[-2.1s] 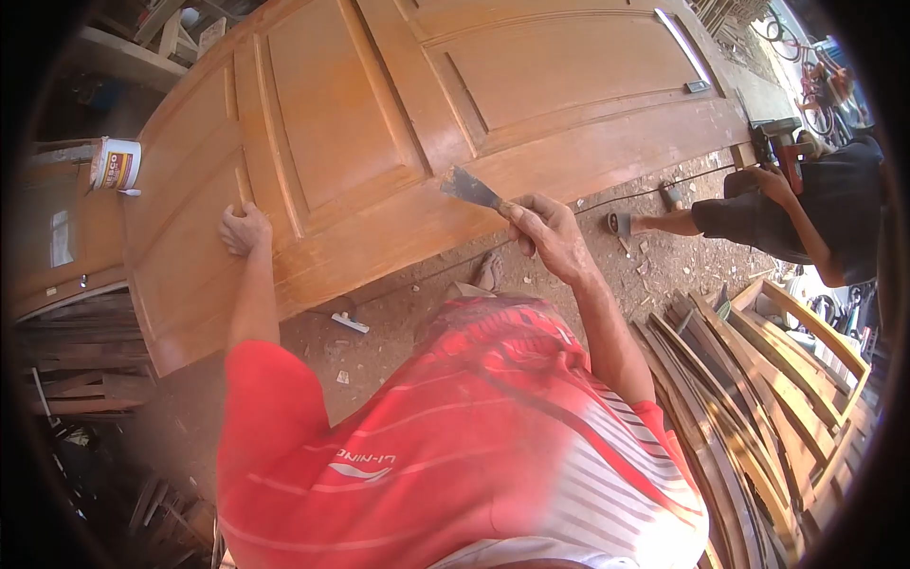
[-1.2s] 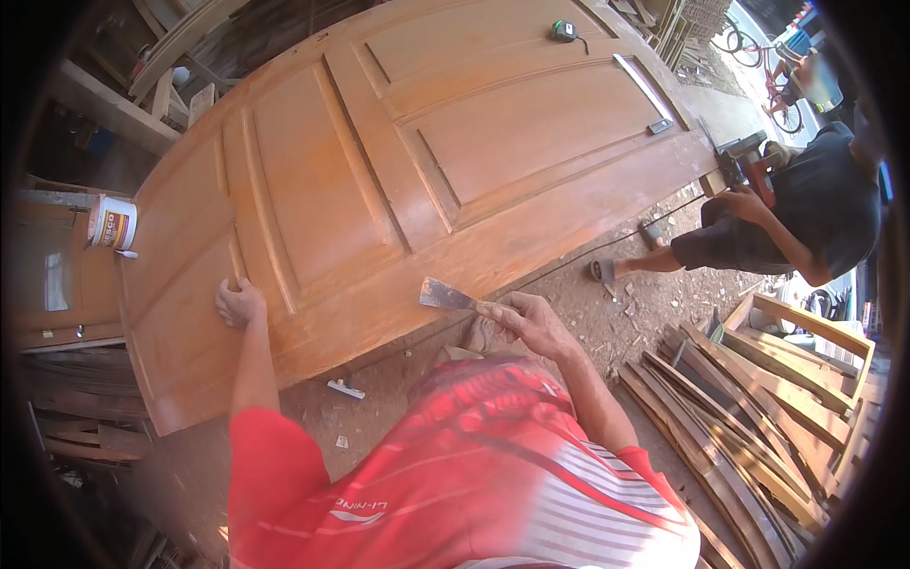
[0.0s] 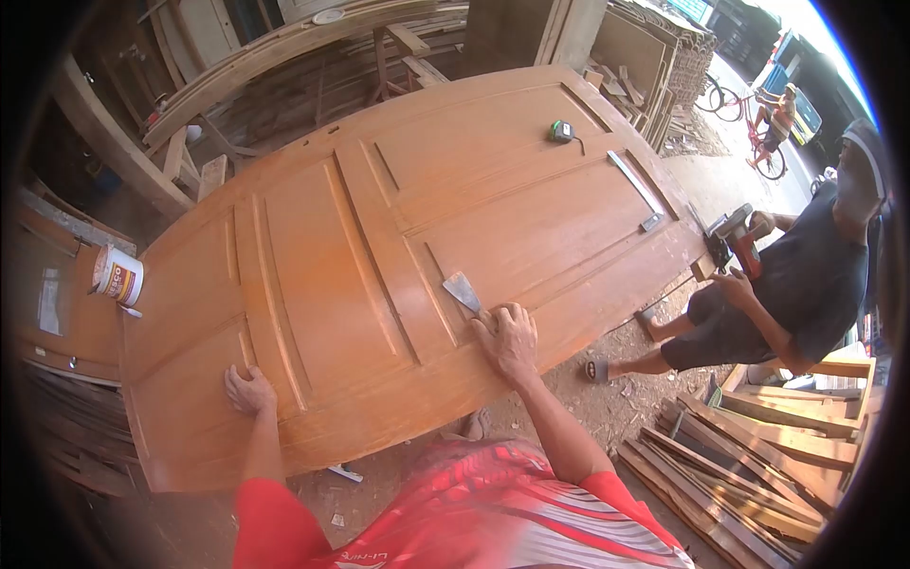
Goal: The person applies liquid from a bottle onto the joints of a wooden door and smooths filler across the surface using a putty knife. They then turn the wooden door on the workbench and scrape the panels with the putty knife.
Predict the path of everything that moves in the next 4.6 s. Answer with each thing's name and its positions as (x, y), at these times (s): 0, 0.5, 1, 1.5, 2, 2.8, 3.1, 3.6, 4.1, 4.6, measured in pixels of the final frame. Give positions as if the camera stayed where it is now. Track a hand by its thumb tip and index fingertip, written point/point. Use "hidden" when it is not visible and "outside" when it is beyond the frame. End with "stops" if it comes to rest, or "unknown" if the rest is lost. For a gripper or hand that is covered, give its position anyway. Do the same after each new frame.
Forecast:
metal putty knife: (471, 300) (430, 240) (505, 276) (502, 274) (500, 272) (499, 274) (499, 274) (499, 273) (505, 273) hidden
left hand: (250, 370)/(230, 368) (248, 371)/(230, 370) (247, 366)/(230, 365) (249, 361)/(230, 366) (249, 360)/(230, 364) (250, 358)/(230, 364) (249, 357)/(229, 364) (251, 356)/(229, 364) (250, 350)/(229, 363) (256, 349)/(231, 363)
right hand: (479, 323)/(495, 319) (445, 269)/(460, 262) (510, 293)/(524, 288) stops

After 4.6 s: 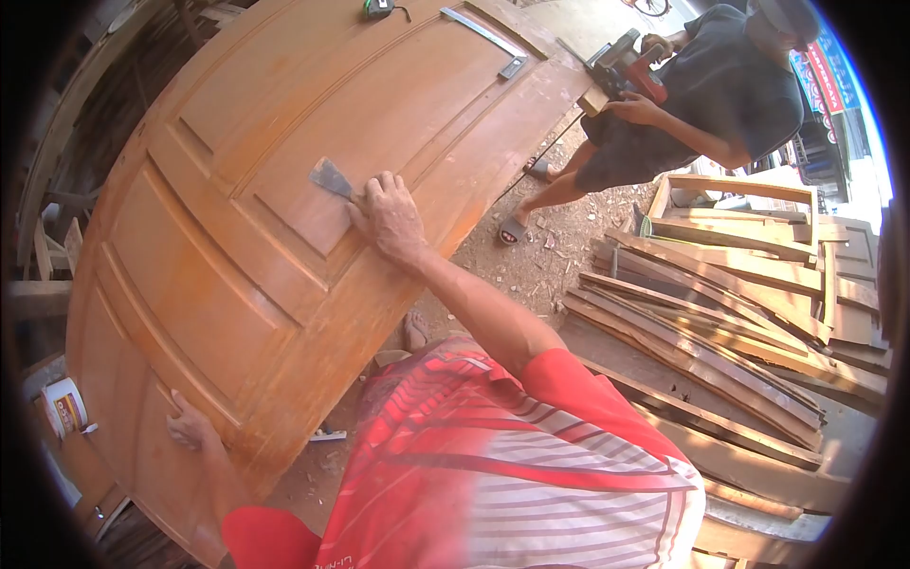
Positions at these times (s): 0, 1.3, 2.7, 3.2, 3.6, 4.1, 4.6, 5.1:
metal putty knife: hidden (508, 417) (461, 503) (451, 525) (438, 542) (433, 542) (428, 528) (444, 529)
left hand: (175, 391)/(169, 417) (174, 390)/(164, 408) (248, 530)/(210, 520) unknown

